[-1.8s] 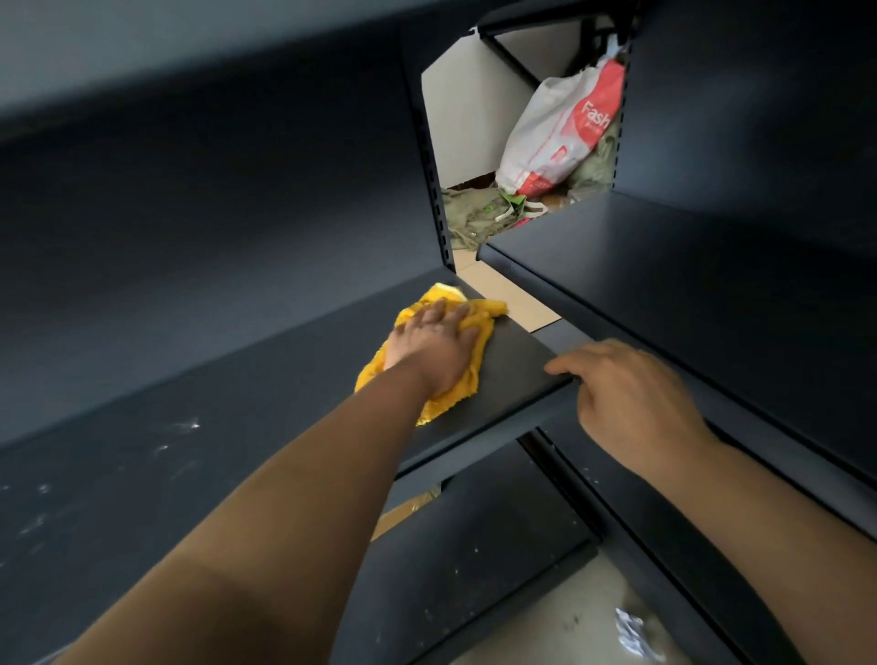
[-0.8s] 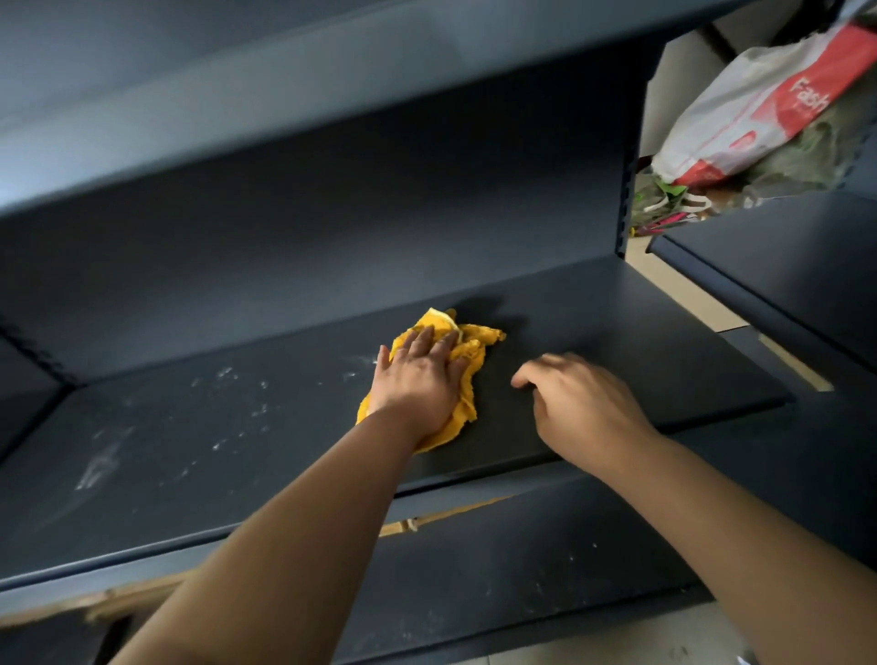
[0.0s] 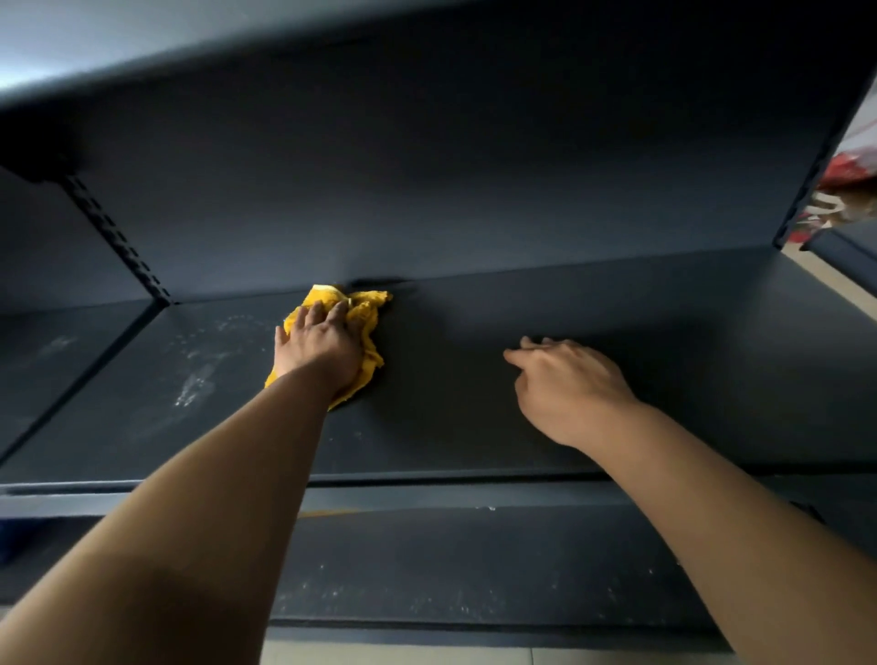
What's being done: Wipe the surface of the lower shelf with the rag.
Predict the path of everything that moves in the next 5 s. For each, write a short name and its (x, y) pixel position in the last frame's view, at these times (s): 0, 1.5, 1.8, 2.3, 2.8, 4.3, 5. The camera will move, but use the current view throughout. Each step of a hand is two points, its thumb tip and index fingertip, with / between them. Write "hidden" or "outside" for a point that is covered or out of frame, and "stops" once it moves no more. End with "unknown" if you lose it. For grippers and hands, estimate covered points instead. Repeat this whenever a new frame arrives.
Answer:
yellow rag: (332, 340) (428, 424) (371, 409) (204, 400) (99, 400) (273, 328) (87, 396)
left hand: (351, 321)/(340, 296) (446, 361)/(435, 305) (436, 390)/(441, 352) (250, 370)/(245, 346) (159, 360)/(141, 344) (315, 308)/(305, 291) (132, 374)/(114, 345)
right hand: (520, 366)/(505, 344) (527, 353)/(514, 348) (486, 358)/(477, 331) (310, 393)/(313, 375) (292, 380)/(278, 362) (353, 356)/(340, 348) (304, 359)/(293, 346)

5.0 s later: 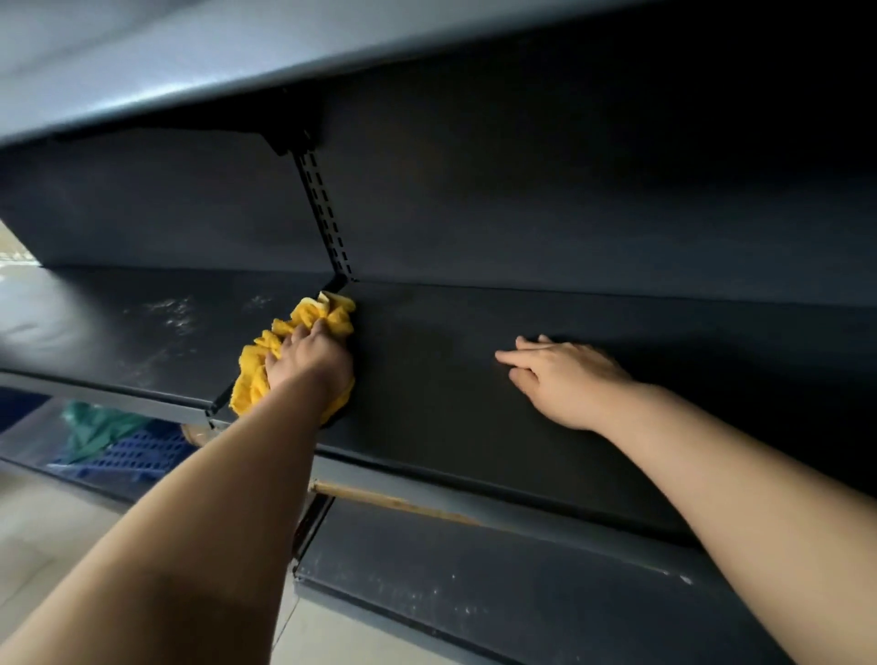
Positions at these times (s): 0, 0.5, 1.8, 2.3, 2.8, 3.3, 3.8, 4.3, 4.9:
yellow rag: (292, 357) (456, 406) outside (558, 473) (306, 416) (209, 384) (189, 332) (181, 327) (249, 301)
left hand: (332, 343)/(316, 313) (538, 380)/(505, 346) outside (611, 465)/(615, 428) (342, 401)/(362, 376) (222, 380)/(247, 359) (188, 318)/(201, 304) (196, 323)/(221, 303) (257, 297)/(278, 281)
right hand: (508, 363)/(489, 346) (764, 407)/(698, 379) outside (793, 491)/(756, 463) (399, 436)/(408, 415) (246, 391)/(267, 386) (222, 348)/(233, 344) (213, 345)/(226, 343) (228, 338)/(231, 327)

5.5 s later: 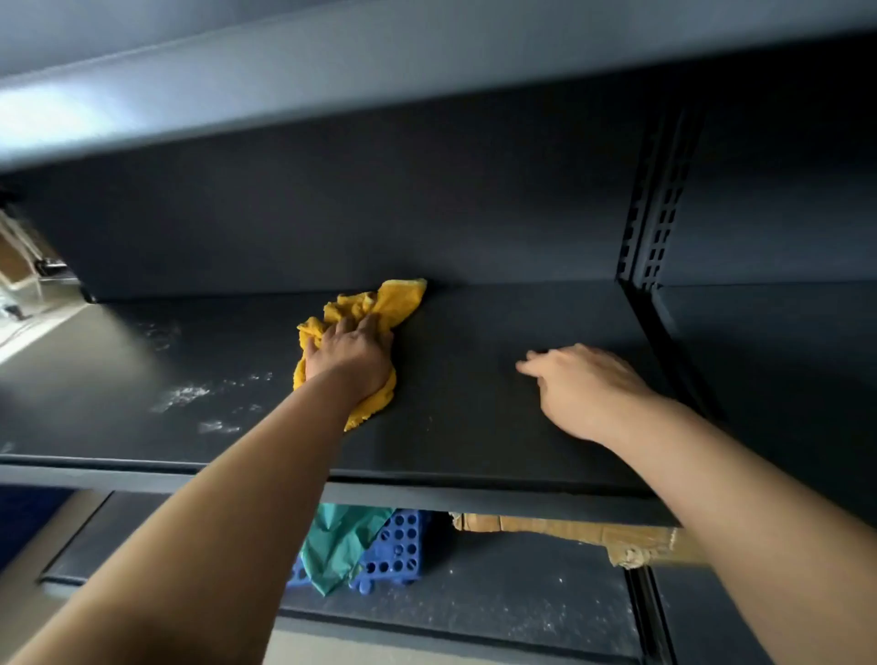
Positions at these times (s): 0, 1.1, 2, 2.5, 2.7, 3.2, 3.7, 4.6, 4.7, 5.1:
yellow rag: (356, 340) (385, 312) (280, 375) (299, 371) (293, 375) (187, 377) (175, 370) (134, 329) (120, 326) (37, 339)
left hand: (388, 330)/(370, 313) (378, 299)/(376, 257) (284, 380)/(287, 357) (338, 383)/(345, 351) (323, 385)/(332, 362) (213, 383)/(221, 370) (201, 371)/(206, 354) (146, 332)/(155, 329) (129, 328)/(136, 328) (46, 342)/(63, 338)
right hand: (554, 376)/(518, 366) (568, 395)/(520, 355) (451, 407)/(413, 385) (412, 416)/(390, 392) (412, 415)/(388, 392) (322, 408)/(306, 400) (272, 390)/(246, 374) (157, 369)/(165, 349) (138, 374)/(147, 351) (107, 380)/(119, 357)

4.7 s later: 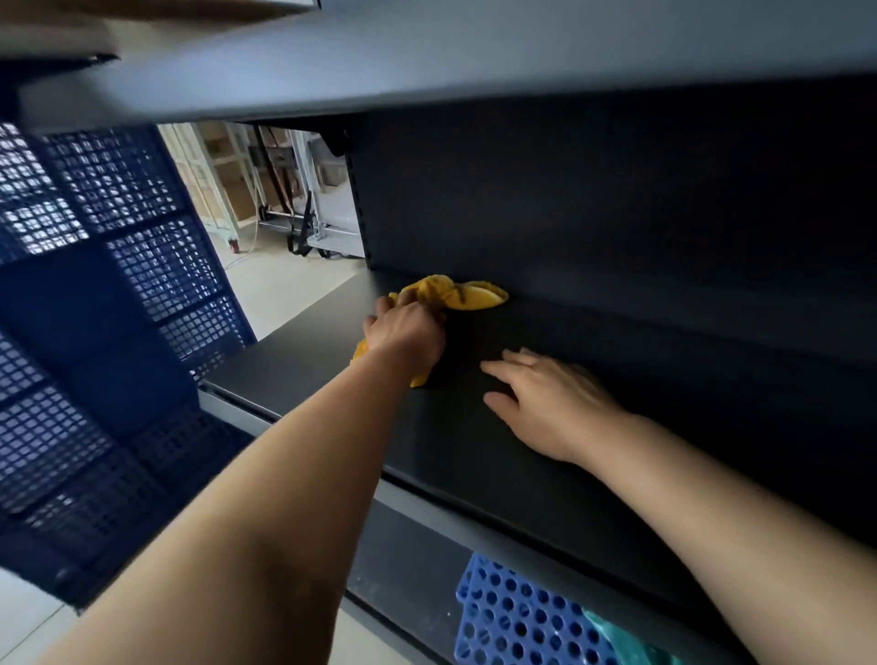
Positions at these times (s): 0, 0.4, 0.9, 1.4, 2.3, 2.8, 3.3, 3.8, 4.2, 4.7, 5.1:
yellow rag: (422, 307) (341, 300) (274, 340) (448, 376) (413, 313) (265, 321) (425, 332) (710, 360) outside outside outside
left hand: (438, 313)/(429, 311) (352, 306)/(357, 303) (299, 342)/(297, 333) (495, 384)/(489, 355) (430, 325)/(426, 315) (290, 327)/(282, 331) (465, 352)/(460, 331) (769, 402)/(777, 334) outside outside unknown
right hand: (483, 386)/(478, 353) (443, 381)/(442, 351) (485, 392)/(464, 377) (636, 423)/(606, 403) (512, 398)/(492, 372) (450, 398)/(438, 368) (595, 424)/(559, 395) outside outside unknown

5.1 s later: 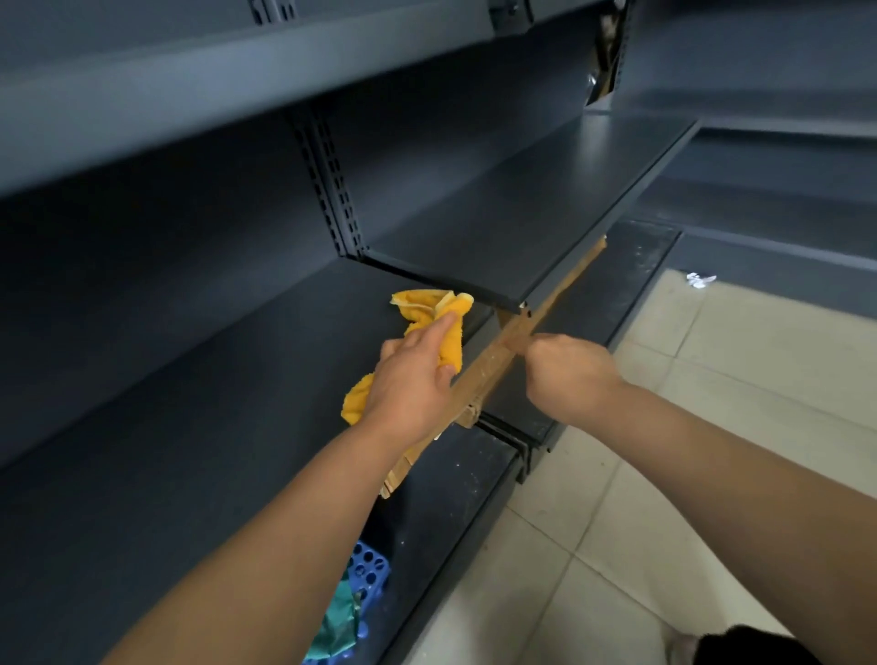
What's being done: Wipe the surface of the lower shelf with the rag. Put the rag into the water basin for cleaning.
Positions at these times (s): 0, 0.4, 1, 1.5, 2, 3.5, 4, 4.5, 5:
yellow rag: (418, 343) (574, 429) (546, 421) (568, 378) (610, 311) (762, 171) outside outside outside
left hand: (449, 360)/(451, 300) (583, 409)/(577, 408) (573, 400)/(527, 388) (596, 396)/(563, 353) (627, 311)/(605, 290) (764, 160)/(746, 167) outside outside outside
right hand: (545, 369)/(512, 351) (660, 385)/(624, 351) (640, 369)/(613, 354) (692, 324)/(667, 319) (708, 269)/(685, 262) (842, 121)/(810, 128) outside outside outside

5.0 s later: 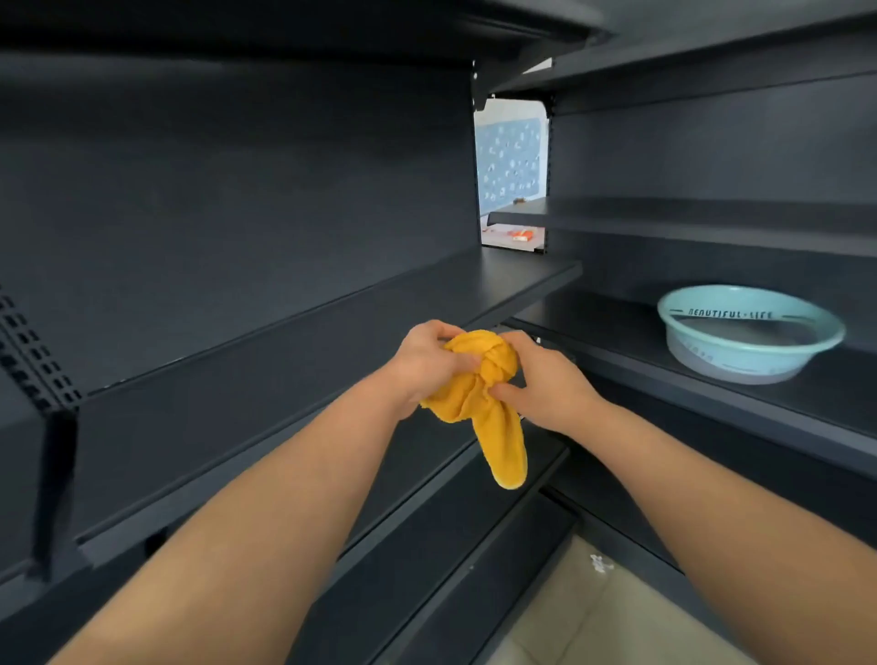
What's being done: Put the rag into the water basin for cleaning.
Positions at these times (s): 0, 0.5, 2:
yellow rag: (480, 388) (513, 375) (724, 266)
left hand: (483, 358)/(469, 335) (518, 354)/(506, 338) (705, 260)/(717, 247)
right hand: (486, 384)/(494, 340) (548, 357)/(543, 345) (780, 298)/(761, 305)

